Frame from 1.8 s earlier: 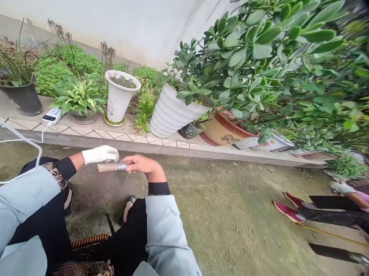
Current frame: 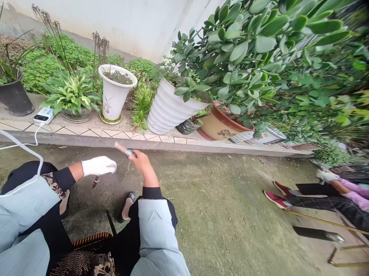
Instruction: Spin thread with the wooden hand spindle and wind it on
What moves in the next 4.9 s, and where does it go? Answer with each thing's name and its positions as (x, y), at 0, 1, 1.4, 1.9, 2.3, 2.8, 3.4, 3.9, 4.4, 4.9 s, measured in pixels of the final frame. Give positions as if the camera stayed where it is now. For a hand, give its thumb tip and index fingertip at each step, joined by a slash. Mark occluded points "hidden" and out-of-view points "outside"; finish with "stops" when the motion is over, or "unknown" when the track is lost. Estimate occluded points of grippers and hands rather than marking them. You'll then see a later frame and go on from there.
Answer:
pale bent wooden stick with gray thread: (130, 153) (123, 163) (123, 167) (128, 156) (128, 155) (119, 177) (133, 158) (130, 158) (130, 149) (136, 156)
straight reddish wooden spindle: (96, 181) (94, 182) (101, 172) (106, 169) (101, 170) (104, 171) (99, 174) (107, 166) (106, 167) (105, 169)
left hand: (114, 170)/(112, 174) (114, 177)/(113, 181) (117, 163)/(115, 166) (120, 157)/(120, 160) (119, 160)/(119, 165) (116, 166)/(115, 168) (115, 155)/(117, 157) (117, 153)/(117, 159) (117, 172)/(117, 176) (117, 161)/(114, 165)
right hand: (129, 157)/(129, 155) (124, 168)/(124, 165) (123, 173)/(116, 165) (125, 157)/(122, 148) (124, 153)/(122, 147) (122, 182)/(116, 177) (130, 159)/(126, 149) (128, 159)/(123, 149) (127, 152)/(128, 149) (132, 154)/(130, 147)

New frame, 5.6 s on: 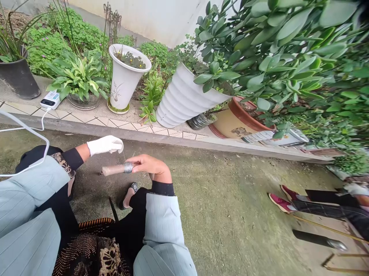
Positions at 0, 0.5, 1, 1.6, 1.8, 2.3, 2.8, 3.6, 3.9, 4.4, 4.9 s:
pale bent wooden stick with gray thread: (129, 167) (133, 149) (147, 149) (137, 155) (143, 148) (127, 172) (138, 146) (143, 143) (130, 170) (143, 144) (131, 169)
left hand: (122, 150)/(120, 153) (123, 162)/(119, 166) (126, 157)/(123, 162) (124, 149)/(122, 153) (125, 162)/(122, 166) (123, 153)/(121, 156) (123, 161)/(120, 165) (125, 166)/(122, 171) (125, 156)/(120, 159) (125, 167)/(121, 173) (125, 152)/(121, 155)
right hand: (132, 173)/(126, 167) (133, 153)/(134, 148) (143, 143)/(142, 137) (136, 160)/(131, 150) (140, 142)/(139, 137) (131, 176)/(128, 173) (137, 150)/(138, 147) (140, 146)/(142, 140) (134, 174)/(132, 174) (140, 145)/(141, 139) (135, 176)/(127, 169)

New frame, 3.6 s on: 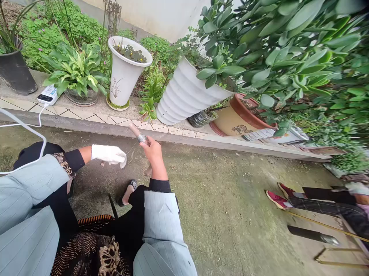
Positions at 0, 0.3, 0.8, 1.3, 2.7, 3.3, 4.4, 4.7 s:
pale bent wooden stick with gray thread: (142, 140) (130, 168) (142, 141) (131, 167) (139, 143) (146, 148) (137, 153) (135, 154)
straight reddish wooden spindle: (103, 163) (107, 162) (105, 160) (103, 158) hidden hidden (124, 151) (119, 156)
left hand: (125, 164)/(122, 168) (124, 153)/(119, 157) (124, 165)/(120, 170) (124, 149)/(120, 152) (123, 163)/(120, 166) (127, 153)/(124, 158) (120, 144)/(126, 137) (122, 154)/(129, 141)
right hand: (140, 143)/(142, 137) (133, 172)/(131, 171) (139, 143)/(141, 137) (134, 173)/(127, 167) (137, 146)/(139, 139) (143, 143)/(141, 134) (137, 155)/(129, 144) (135, 153)/(128, 144)

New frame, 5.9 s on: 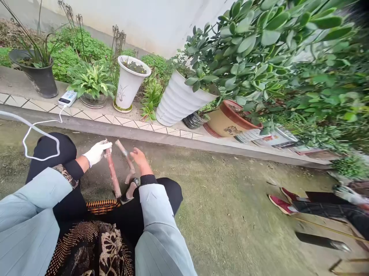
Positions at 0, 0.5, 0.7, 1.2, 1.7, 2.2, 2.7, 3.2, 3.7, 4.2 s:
pale bent wooden stick with gray thread: (128, 159) (97, 204) stops
straight reddish wooden spindle: (112, 171) (119, 171) (121, 163) (128, 164) (108, 186) (123, 163) (119, 172) (123, 174) (136, 160) (113, 183)
right hand: (130, 153)/(130, 149) (112, 170)/(111, 161) (118, 164)/(116, 157) (125, 161)/(123, 161) (114, 188)/(114, 186) (123, 167)/(123, 169) (121, 181)/(121, 182) (123, 177)/(124, 177) (131, 164)/(130, 165) (116, 186)/(116, 186)

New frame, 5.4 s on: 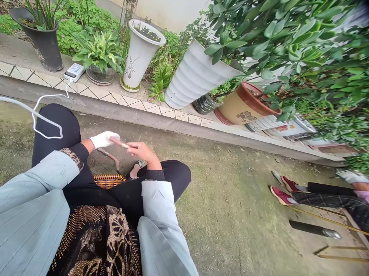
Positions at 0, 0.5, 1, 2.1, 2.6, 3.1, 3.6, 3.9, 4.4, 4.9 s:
straight reddish wooden spindle: (126, 146) (129, 152) (143, 135) (127, 151) (141, 137) (119, 158) (139, 137) (123, 162) (139, 138) (130, 148)
left hand: (119, 142)/(117, 145) (121, 151)/(117, 153) (123, 153)/(120, 157) (120, 153)/(116, 155) (123, 149)/(120, 153) (120, 144)/(118, 147) (124, 156)/(121, 159) (119, 142)/(118, 145) (124, 153)/(121, 156) (121, 146)/(119, 150)
right hand: (128, 151)/(124, 148) (130, 154)/(129, 154) (142, 137)/(139, 134) (127, 155)/(126, 155) (140, 139)/(138, 138) (125, 162)/(120, 161) (140, 142)/(138, 141) (128, 166)/(125, 166) (138, 140)/(135, 137) (133, 153)/(128, 150)

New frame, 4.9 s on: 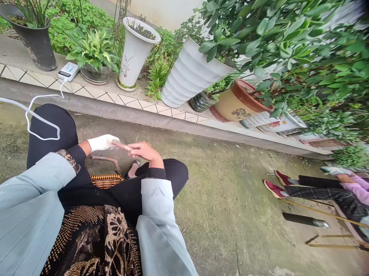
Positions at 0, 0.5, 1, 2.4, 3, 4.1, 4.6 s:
straight reddish wooden spindle: (127, 148) (129, 146) (141, 135) (147, 134) (119, 162) (137, 139) (130, 140)
left hand: (119, 146)/(116, 149) (120, 152)/(116, 155) (119, 150)/(116, 153) (119, 146)/(120, 148) (113, 141)/(114, 141) (119, 144)/(119, 148) (119, 152)/(116, 153)
right hand: (130, 153)/(126, 150) (131, 150)/(129, 149) (138, 138)/(136, 133) (145, 134)/(143, 130) (125, 164)/(122, 162) (134, 144)/(131, 140) (132, 147)/(131, 146)

